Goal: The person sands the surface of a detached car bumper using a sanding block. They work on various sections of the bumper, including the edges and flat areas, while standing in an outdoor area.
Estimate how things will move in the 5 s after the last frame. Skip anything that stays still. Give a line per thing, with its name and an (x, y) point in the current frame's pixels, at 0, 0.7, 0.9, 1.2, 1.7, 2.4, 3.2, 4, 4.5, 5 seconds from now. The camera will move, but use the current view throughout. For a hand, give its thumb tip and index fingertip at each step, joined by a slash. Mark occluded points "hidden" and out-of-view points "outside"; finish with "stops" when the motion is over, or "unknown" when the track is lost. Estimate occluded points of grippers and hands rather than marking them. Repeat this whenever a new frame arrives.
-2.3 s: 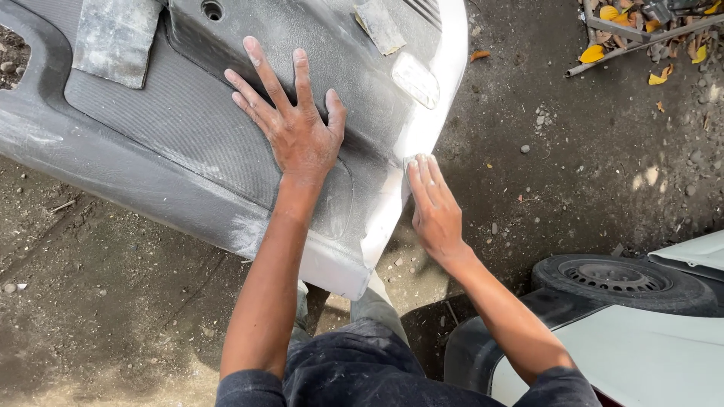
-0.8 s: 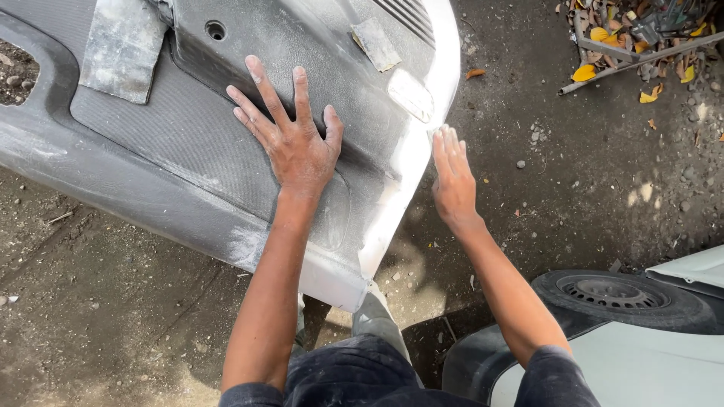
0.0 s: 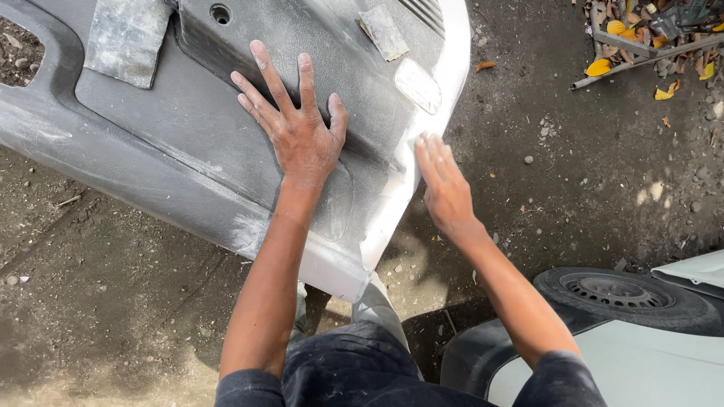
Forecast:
small folded gray sandpaper: (424, 142) (391, 160) (397, 155) (392, 158) (393, 160) (399, 149) (405, 158) (380, 151) (396, 183) (374, 140)
right hand: (424, 173)/(408, 152) (409, 184)/(392, 151) (420, 172)/(405, 136) (410, 178)/(395, 144) (414, 184)/(395, 150) (421, 172)/(409, 134) (420, 187)/(413, 149) (391, 195)/(387, 155) (391, 201)/(392, 174) (375, 168)/(372, 134)

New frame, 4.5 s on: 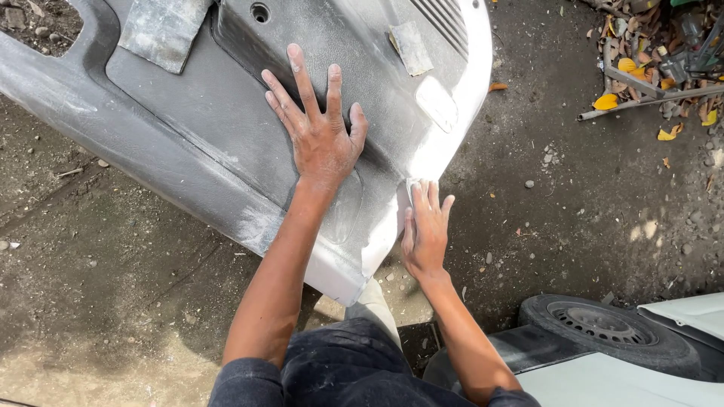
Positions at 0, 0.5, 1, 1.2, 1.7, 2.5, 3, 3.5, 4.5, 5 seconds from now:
small folded gray sandpaper: (415, 189) (400, 144) (405, 155) (404, 154) (390, 141) (402, 142) (459, 216) (451, 233) (450, 237) (434, 160)
left hand: (355, 106)/(336, 66) (354, 107)/(337, 65) (352, 104)/(338, 65) (353, 111)/(340, 71) (379, 128)/(374, 122) (394, 132)/(391, 131) (439, 220)/(442, 202) (430, 232)/(432, 217) (423, 232)/(433, 220) (384, 78)/(377, 48)
right hand: (408, 206)/(413, 179) (397, 172)/(400, 138) (399, 184)/(403, 155) (407, 186)/(411, 152) (394, 174)/(387, 137) (399, 183)/(399, 142) (463, 244)/(444, 226) (463, 267)/(443, 246) (462, 270)/(441, 250) (433, 187)/(427, 161)

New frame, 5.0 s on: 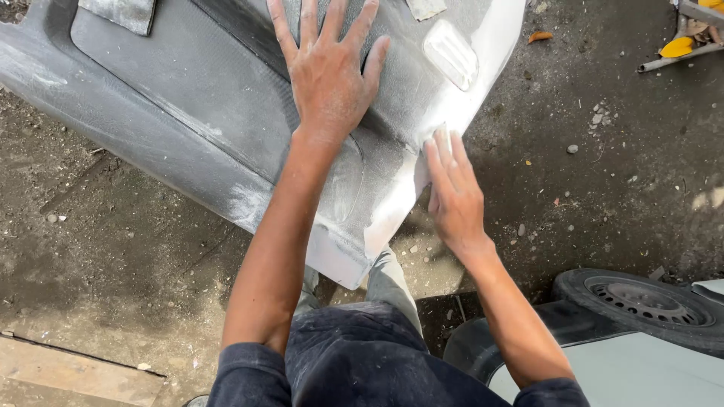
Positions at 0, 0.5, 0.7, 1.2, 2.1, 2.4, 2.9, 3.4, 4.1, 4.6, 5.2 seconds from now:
small folded gray sandpaper: (439, 138) (420, 137) (439, 104) (439, 133) (440, 106) (439, 113) (422, 132) (419, 170) (519, 120) (507, 138) (438, 117)
left hand: (379, 41)/(370, 3) (372, 46)/(364, 10) (372, 49)/(364, 12) (372, 52)/(364, 16) (376, 52)/(370, 17) (377, 53)/(372, 19) (377, 52)/(369, 16) (376, 53)/(363, 15) (503, 219)/(498, 169) (493, 195)/(483, 136) (374, 37)/outside
right hand: (437, 168)/(431, 138) (426, 172)/(411, 136) (434, 148)/(432, 101) (452, 133)/(442, 117) (443, 88)/(448, 103) (445, 98)/(449, 118) (426, 117)/(435, 128) (425, 150)/(434, 159) (522, 120)/(516, 122) (507, 132)/(501, 122) (430, 108)/(442, 103)

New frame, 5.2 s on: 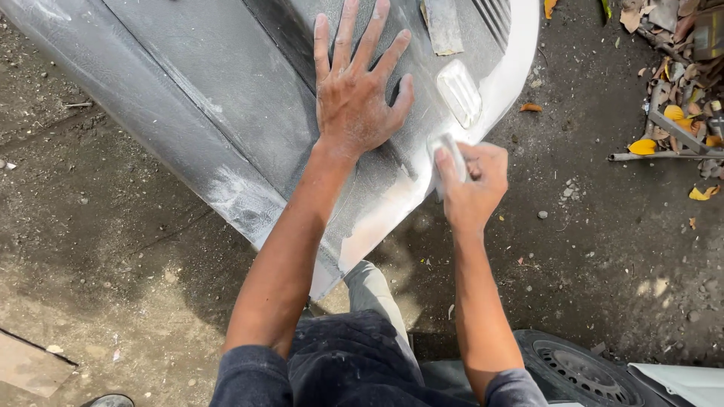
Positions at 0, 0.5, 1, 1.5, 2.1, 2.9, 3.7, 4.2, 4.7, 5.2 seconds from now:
small folded gray sandpaper: (448, 162) (425, 185) (418, 199) (438, 148) (439, 161) (442, 139) (428, 242) (498, 229) (435, 212) (443, 134)
left hand: (405, 76)/(407, 35) (402, 77)/(401, 32) (397, 82)/(399, 43) (402, 87)/(404, 47) (399, 89)/(402, 49) (402, 91)/(403, 52) (399, 87)/(399, 45) (479, 250)/(483, 192) (402, 45)/outside (399, 39)/outside
right hand: (443, 152)/(454, 149) (430, 175)/(433, 187) (424, 192)/(426, 206) (441, 133)/(448, 152) (445, 144)/(448, 169) (443, 127)/(448, 151) (434, 237)/(439, 252) (511, 220)/(508, 231) (449, 194)/(451, 209) (437, 131)/(446, 143)

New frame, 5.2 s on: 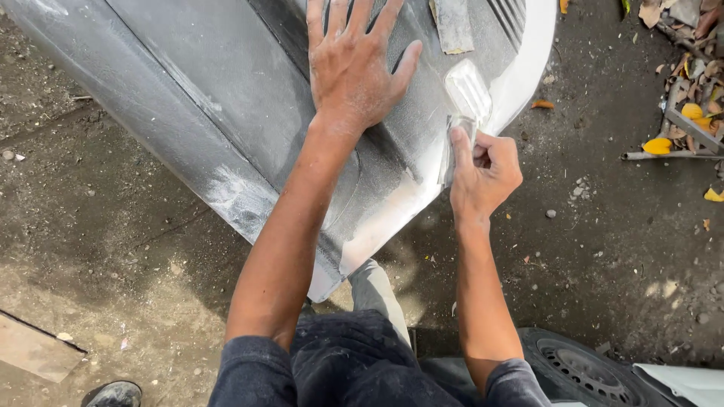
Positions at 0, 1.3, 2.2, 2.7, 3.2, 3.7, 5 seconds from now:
small folded gray sandpaper: (456, 147) (419, 211) (423, 203) (426, 189) (436, 145) (410, 220) (496, 217)
left hand: (416, 53)/outside (411, 58)/(396, 10) (407, 57)/(397, 6) (407, 46)/outside (407, 49)/(392, 2) (406, 45)/outside (473, 248)/(485, 206)
right hand: (450, 144)/(459, 156) (434, 184)/(436, 199) (438, 178)/(442, 196) (426, 182)/(430, 197) (439, 130)/(445, 146) (427, 195)/(428, 208) (507, 205)/(503, 202)

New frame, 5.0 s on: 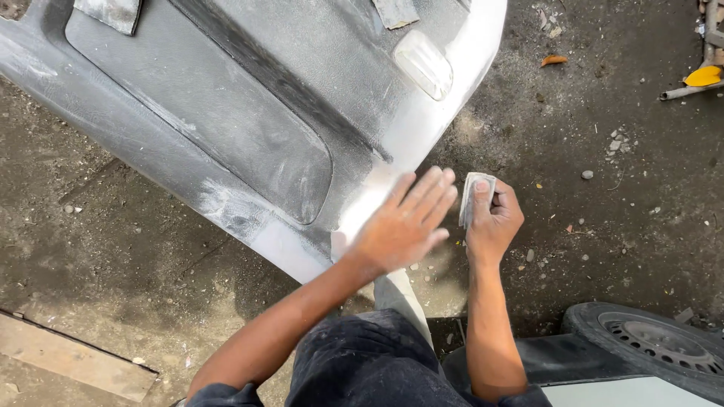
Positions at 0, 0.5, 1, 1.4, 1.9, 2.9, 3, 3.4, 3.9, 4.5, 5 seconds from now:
small folded gray sandpaper: (475, 198) (414, 163) (408, 168) (391, 197) (409, 209) (391, 201) (398, 183) (396, 189) (401, 179) (389, 208) (440, 162)
left hand: (448, 235)/(453, 189) (363, 58)/(342, 11) (357, 57)/(338, 3) (357, 58)/(335, 9) (361, 60)/(337, 20) (362, 65)/(338, 20) (356, 69)/(336, 23) (363, 64)/(345, 24) (362, 65)/(348, 21) (371, 72)/(356, 32) (369, 75)/(355, 25)
right hand: (482, 184)/(481, 181) (414, 165)/(418, 170) (409, 167)/(411, 160) (399, 182)/(399, 175) (411, 210)/(421, 200) (389, 197)/(396, 188) (392, 182)/(398, 173) (388, 197)/(393, 188) (389, 195)/(395, 185) (393, 196)/(396, 191) (440, 167)/(443, 156)

